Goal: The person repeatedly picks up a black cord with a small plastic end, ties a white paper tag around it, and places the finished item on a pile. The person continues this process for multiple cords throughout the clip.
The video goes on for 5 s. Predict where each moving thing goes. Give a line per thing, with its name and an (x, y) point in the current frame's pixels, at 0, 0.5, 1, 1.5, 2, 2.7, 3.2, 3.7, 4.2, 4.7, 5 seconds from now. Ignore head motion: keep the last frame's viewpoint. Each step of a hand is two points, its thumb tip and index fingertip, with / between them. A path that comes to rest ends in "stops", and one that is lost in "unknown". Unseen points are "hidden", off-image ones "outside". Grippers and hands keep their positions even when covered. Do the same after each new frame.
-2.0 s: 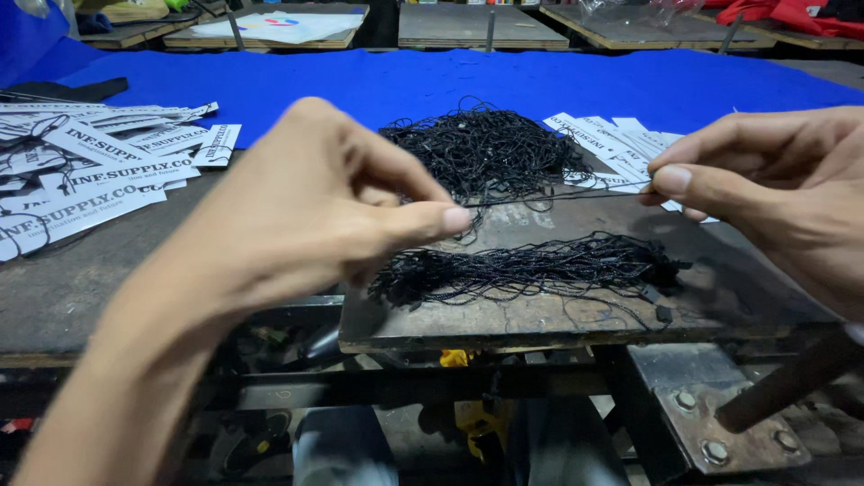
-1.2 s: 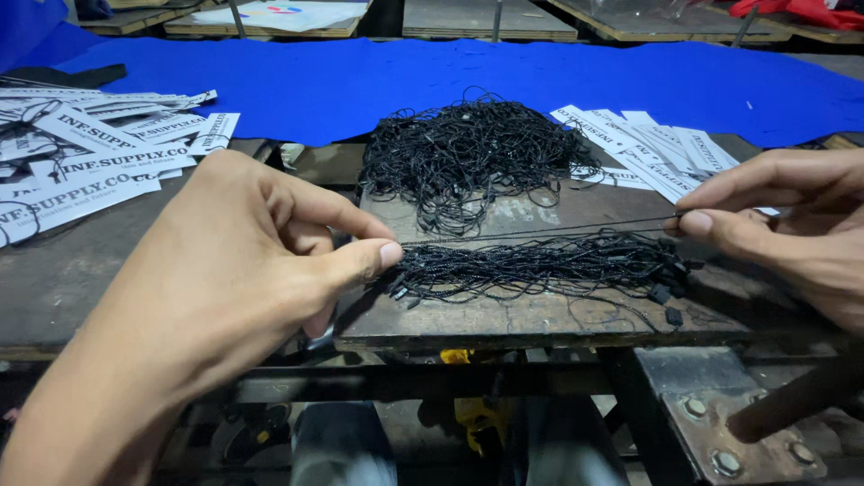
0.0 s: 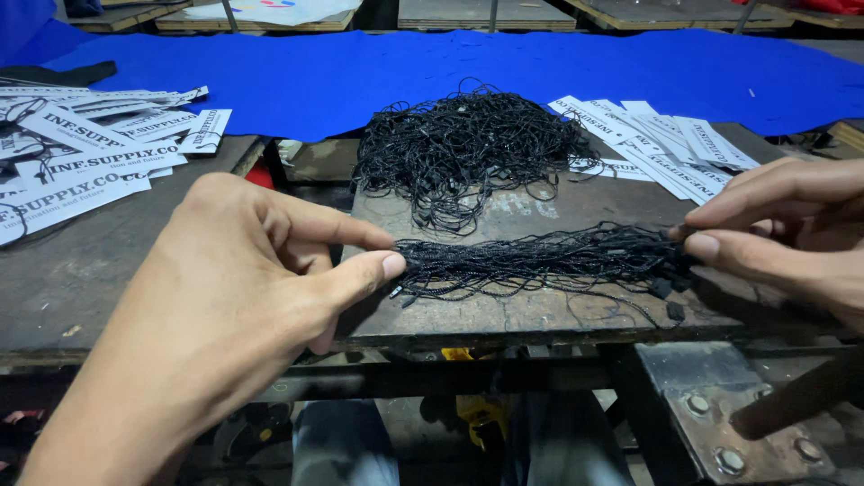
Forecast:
black cord with plastic end: hidden hidden hidden (458, 213) (485, 167) (473, 136) (471, 140) (489, 132) (505, 84) (521, 68) (520, 113)
left hand: (400, 255)/(405, 267) (388, 231)/(391, 232) (425, 220)/(431, 224) (438, 194)/(440, 221) (411, 147)/(436, 177) (447, 130)/(459, 151) (479, 111)/(445, 103) (492, 164)/(458, 117) (452, 122)/(476, 125) (386, 100)/(403, 101) (404, 112)/(408, 102)
right hand: (694, 244)/(684, 226) (702, 226)/(680, 216) (561, 196)/(555, 197) (476, 215)/(475, 218) (549, 148)/(549, 160) (483, 137)/(478, 123) (470, 145)/(466, 139) (500, 109)/(489, 89) (548, 51)/(546, 46) (655, 37)/(656, 35) (657, 112)/(662, 118)

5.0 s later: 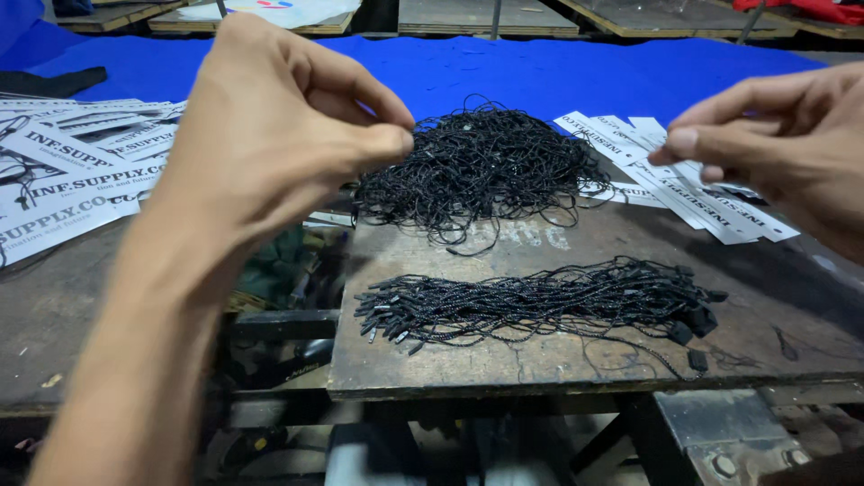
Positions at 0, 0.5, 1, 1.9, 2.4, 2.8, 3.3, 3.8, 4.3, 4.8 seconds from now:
black cord with plastic end: (532, 143) (551, 237) (549, 289) hidden hidden hidden hidden hidden hidden hidden
black cord with plastic end: hidden hidden hidden hidden (474, 148) (490, 145) (508, 197) (556, 188) (544, 195) (540, 217)
left hand: (411, 146)/(415, 135) (405, 256)/(417, 261) (411, 320)/(377, 347) (367, 205)/(386, 232) (471, 126)/(481, 167) (488, 126)/(481, 175) (499, 200)/(494, 219) (431, 211)/(433, 237) (409, 204)/(413, 192) (393, 233)/(402, 219)
right hand: (672, 142)/(677, 147) (699, 235)/(696, 225) (705, 294)/(700, 276) (528, 190)/(528, 190) (473, 169)/(468, 149) (494, 146)/(482, 135) (523, 200)/(516, 189) (666, 179)/(670, 174) (679, 206)/(678, 205) (689, 231)/(678, 215)

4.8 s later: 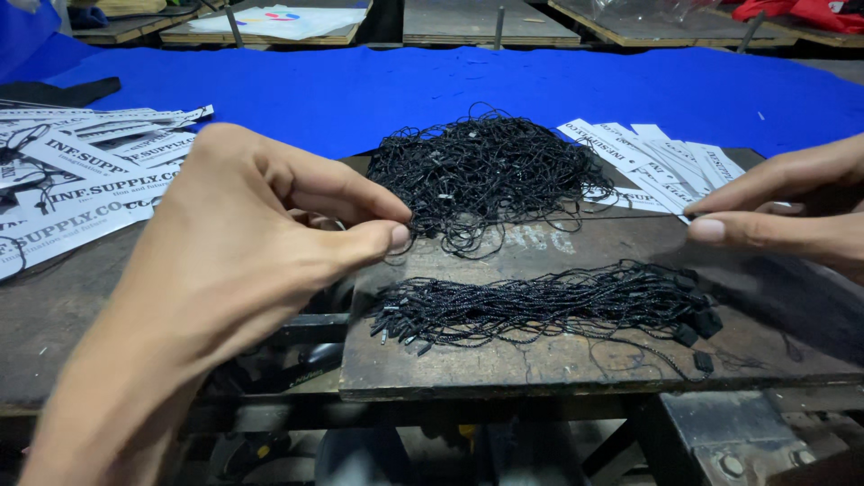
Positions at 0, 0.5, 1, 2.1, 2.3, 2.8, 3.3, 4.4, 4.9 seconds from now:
black cord with plastic end: (547, 220) (556, 278) hidden hidden hidden hidden hidden hidden hidden
left hand: (404, 235)/(412, 221) (424, 293)/(424, 302) (404, 242)/(402, 252) (499, 179)/(497, 218) (455, 170)/(453, 209) (456, 240)/(438, 246) (423, 174)/(422, 194) (525, 213)/(513, 189) (451, 220)/(473, 239)
right hand: (694, 234)/(683, 218) (722, 280)/(696, 260) (716, 252)/(687, 233) (499, 197)/(493, 193) (516, 191)/(520, 184) (568, 169)/(577, 166) (557, 171)/(557, 165) (522, 179)/(522, 186) (569, 197)/(551, 215)

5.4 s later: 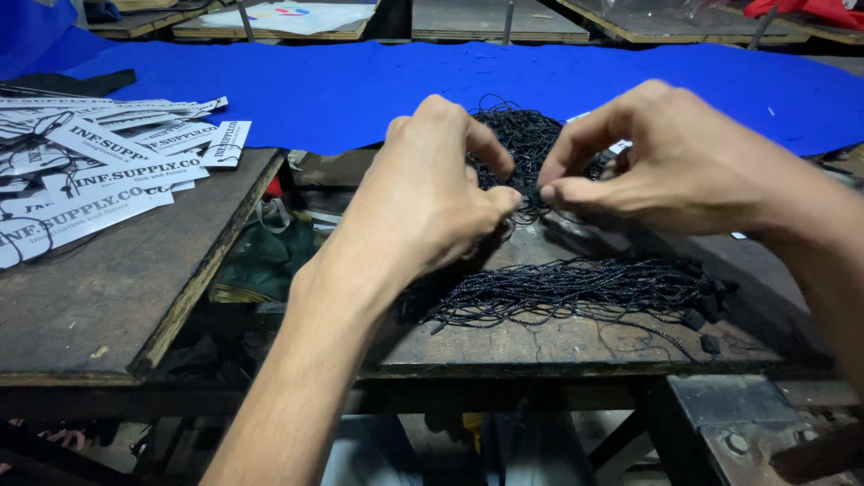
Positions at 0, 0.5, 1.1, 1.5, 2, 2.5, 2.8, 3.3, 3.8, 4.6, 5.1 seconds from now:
black cord with plastic end: hidden hidden hidden hidden hidden hidden hidden (516, 221) (512, 219) (558, 205) (567, 202)
left hand: (514, 198)/(513, 183) (488, 164)/(480, 171) (428, 180)/(454, 160) (443, 176)/(468, 173) (543, 182)/(535, 184) (507, 170)/(520, 193) (501, 163)/(520, 190) (447, 161)/(452, 175) (426, 187)/(451, 177) (568, 205)/(554, 221) (585, 190)/(545, 237)
right hand: (548, 196)/(551, 216) (552, 172)/(546, 143) (542, 195)/(551, 198) (520, 194)/(525, 203) (546, 168)/(542, 181) (549, 165)/(564, 153) (543, 184)/(543, 166) (534, 226)/(535, 236) (522, 215)/(523, 218) (570, 189)/(573, 172) (565, 198)/(577, 181)

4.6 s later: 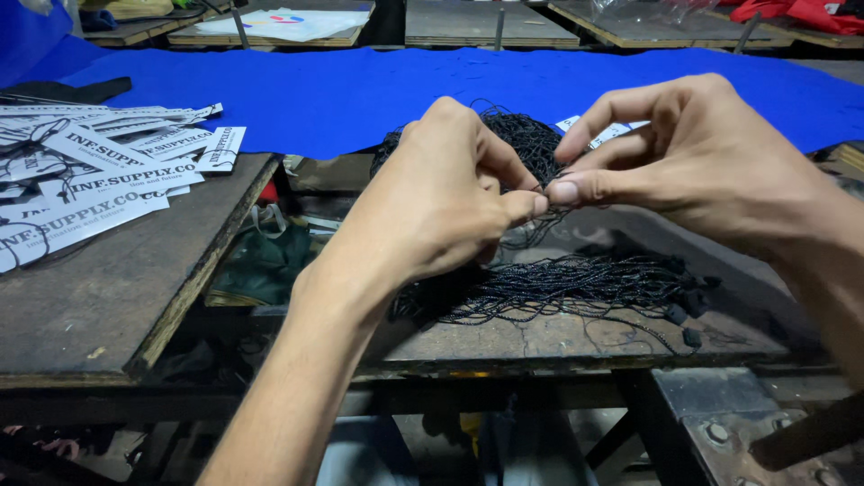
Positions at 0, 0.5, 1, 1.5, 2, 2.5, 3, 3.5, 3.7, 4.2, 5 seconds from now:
black cord with plastic end: (543, 205) (551, 202) (554, 185) (538, 183) (528, 186) (537, 164) (535, 161) (555, 178) (553, 184) (548, 237) hidden
left hand: (551, 204)/(538, 220) (566, 190)/(529, 235) (504, 200)/(490, 224) (422, 199)/(422, 217) (411, 187)/(433, 177) (424, 146)/(437, 176) (402, 168)/(416, 179) (446, 157)/(455, 171) (435, 198)/(438, 196) (422, 266)/(418, 259) (451, 244)/(432, 255)
right hand: (555, 190)/(558, 173) (549, 198)/(561, 182) (607, 175)/(621, 167) (645, 186)/(652, 180) (629, 202)/(626, 191) (627, 178)/(636, 176) (647, 176)/(656, 157) (653, 183)/(661, 171) (661, 184)/(667, 184) (675, 231)/(676, 214) (688, 262)/(686, 252)

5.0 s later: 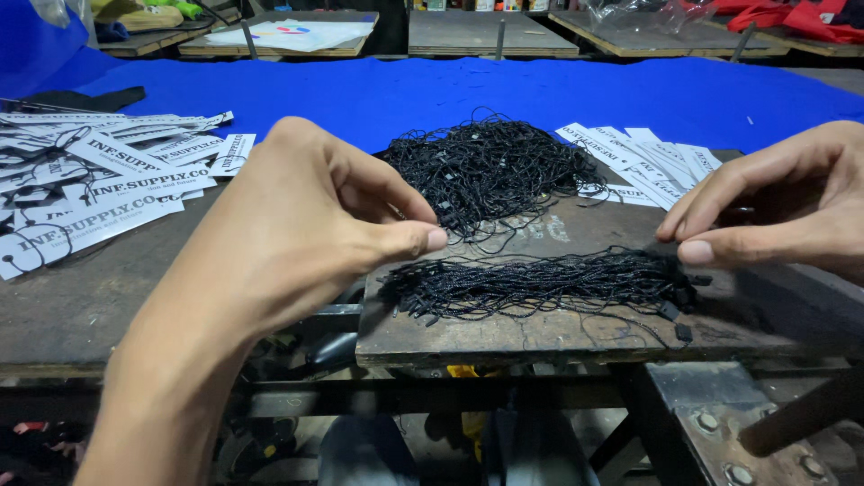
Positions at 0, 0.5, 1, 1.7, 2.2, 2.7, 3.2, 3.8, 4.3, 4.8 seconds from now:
stack of white paper tags: (656, 165) (656, 165) (656, 165) (666, 182) (688, 151) (684, 161) (691, 151) (691, 145) (653, 180) (683, 179)
left hand: (457, 241)/(439, 251) (491, 175)/(492, 147) (520, 150)/(531, 129) (497, 152)/(483, 201) (495, 154)/(493, 200) (502, 153)/(499, 205) (512, 155)/(526, 149) (513, 153)/(523, 146) (504, 153)/(506, 196) (503, 152)/(492, 209)
right hand: (682, 261)/(680, 252) (656, 193)/(664, 194) (638, 179)/(657, 168) (658, 176)/(652, 166) (703, 165)/(710, 108) (678, 179)/(680, 159) (693, 145)/(709, 130) (692, 141)/(704, 122) (654, 184)/(620, 148) (669, 174)/(698, 145)

